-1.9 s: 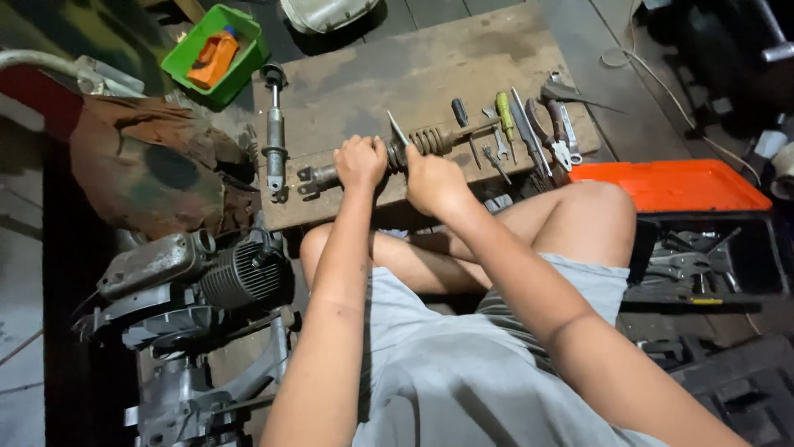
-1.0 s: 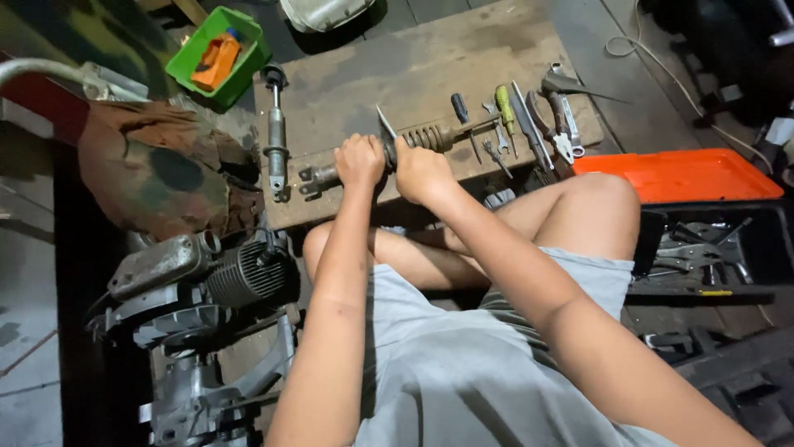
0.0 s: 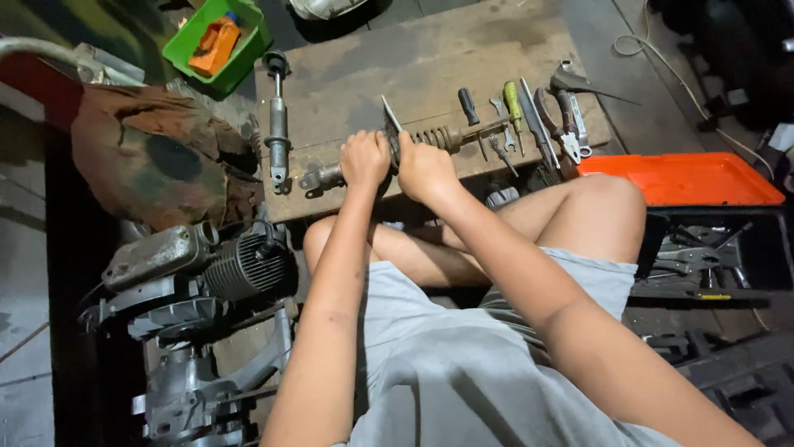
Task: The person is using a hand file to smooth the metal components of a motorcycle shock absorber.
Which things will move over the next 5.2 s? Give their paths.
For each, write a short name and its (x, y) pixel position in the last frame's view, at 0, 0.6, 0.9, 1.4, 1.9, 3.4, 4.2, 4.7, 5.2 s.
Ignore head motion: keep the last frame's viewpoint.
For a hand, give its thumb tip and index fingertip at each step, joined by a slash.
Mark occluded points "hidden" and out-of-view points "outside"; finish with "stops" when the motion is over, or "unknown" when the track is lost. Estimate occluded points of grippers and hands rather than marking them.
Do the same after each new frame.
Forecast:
left hand: (379, 134)/(376, 145) (374, 133)/(374, 148) (381, 135)/(367, 144) (369, 137)/(362, 148) (365, 132)/(360, 144) (364, 141)/(360, 150) stops
right hand: (413, 157)/(409, 142) (418, 173)/(413, 153) (414, 154)/(413, 150) (411, 154)/(409, 149) (411, 155)/(409, 151) (422, 175)/(416, 151) (411, 164)/(406, 151) (410, 157)/(407, 146) (413, 168)/(405, 147)

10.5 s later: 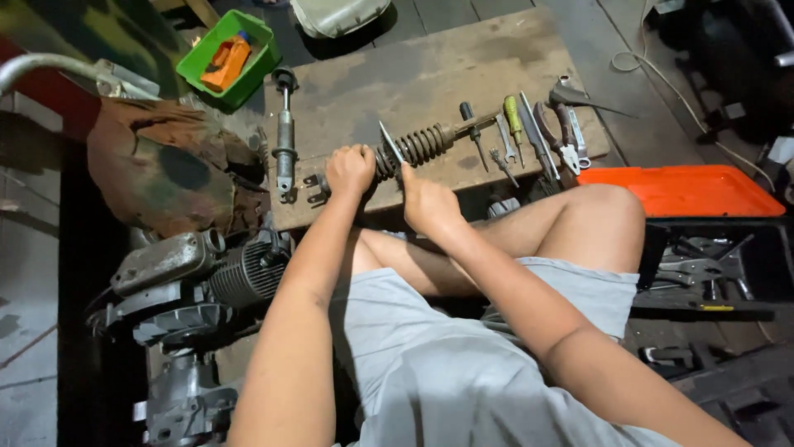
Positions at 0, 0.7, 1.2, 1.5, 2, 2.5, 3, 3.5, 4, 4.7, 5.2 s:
left hand: (364, 148)/(360, 155) (366, 147)/(362, 154) (369, 148)/(364, 157) (369, 149)/(364, 159) (373, 152)/(367, 161) (376, 152)/(370, 160) (376, 151)/(370, 159) (374, 153)/(369, 160) (374, 154)/(369, 164) (368, 161)/(362, 169) (362, 157)/(360, 172)
right hand: (415, 192)/(407, 166) (423, 192)/(416, 163) (425, 198)/(418, 166) (420, 180)/(415, 155) (426, 190)/(419, 164) (425, 184)/(415, 158) (420, 173)/(415, 148) (424, 189)/(417, 164) (418, 180)/(413, 153) (417, 177)/(413, 152) (425, 183)/(418, 155)

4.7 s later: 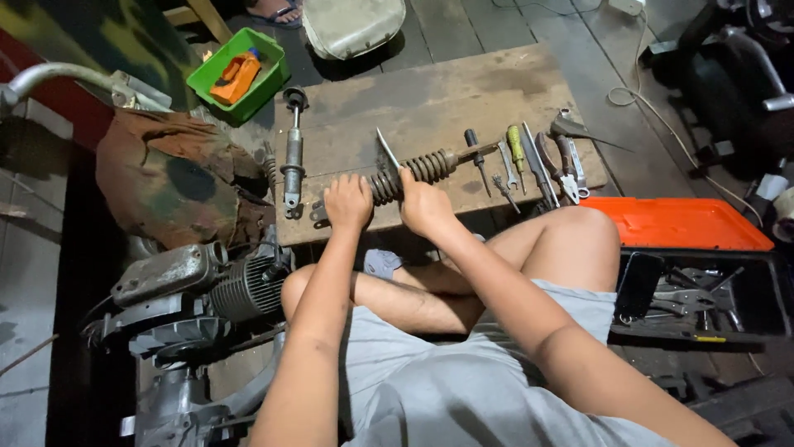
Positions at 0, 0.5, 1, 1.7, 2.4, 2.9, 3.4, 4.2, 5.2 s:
metal hand file: (392, 154) (396, 161) (395, 167) (388, 159) (388, 152) (388, 162) (387, 158) (387, 167) (385, 169)
right hand: (411, 196)/(408, 171) (419, 202)/(413, 174) (415, 208)/(409, 182) (411, 200)/(404, 176) (409, 192)/(404, 170) (412, 201)/(406, 178) (408, 202)/(401, 175) (413, 213)/(404, 181) (413, 212)/(403, 182)

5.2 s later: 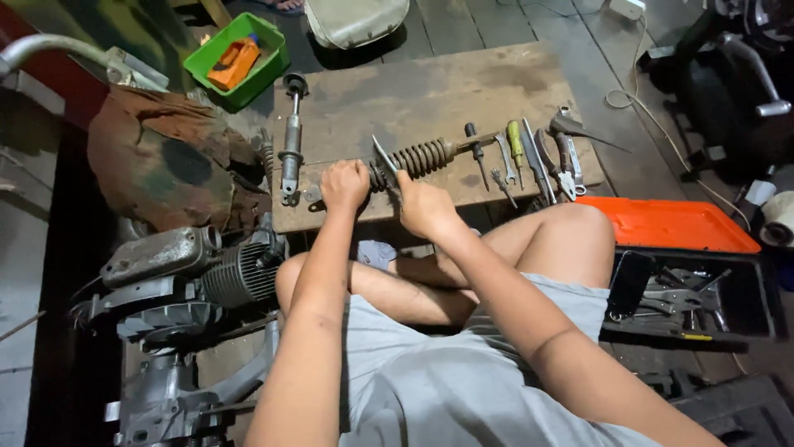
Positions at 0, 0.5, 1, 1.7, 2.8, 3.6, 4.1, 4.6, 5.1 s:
metal hand file: (387, 159) (387, 165) (379, 144) (380, 139) (379, 137) (379, 135) (394, 161) (387, 147) (389, 155)
right hand: (414, 202)/(405, 173) (411, 215)/(403, 185) (398, 189)/(393, 164) (396, 176)/(392, 157) (395, 182)/(389, 153) (394, 171)/(389, 149) (414, 209)/(406, 181) (409, 186)/(402, 162) (411, 198)/(406, 169)

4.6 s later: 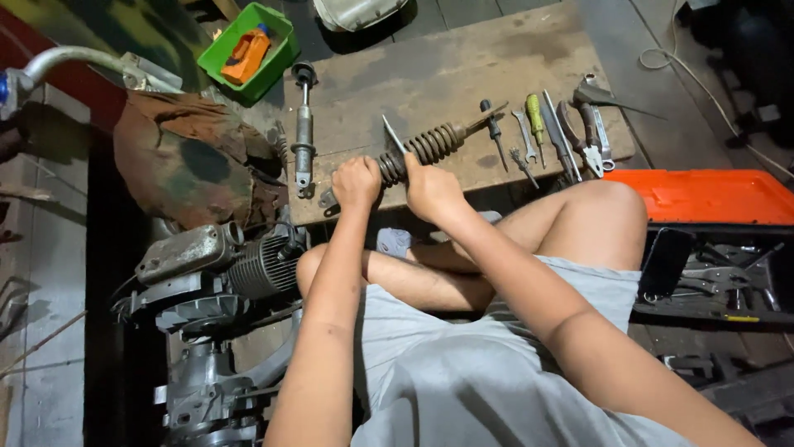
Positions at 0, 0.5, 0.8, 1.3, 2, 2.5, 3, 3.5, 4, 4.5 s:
right hand: (421, 179)/(414, 153) (423, 191)/(418, 161) (419, 190)/(416, 158) (423, 194)/(418, 165) (422, 187)/(415, 158) (424, 191)/(418, 171) (410, 183)/(406, 165) (422, 183)/(419, 157) (425, 185)/(419, 158) (430, 195)/(423, 167)

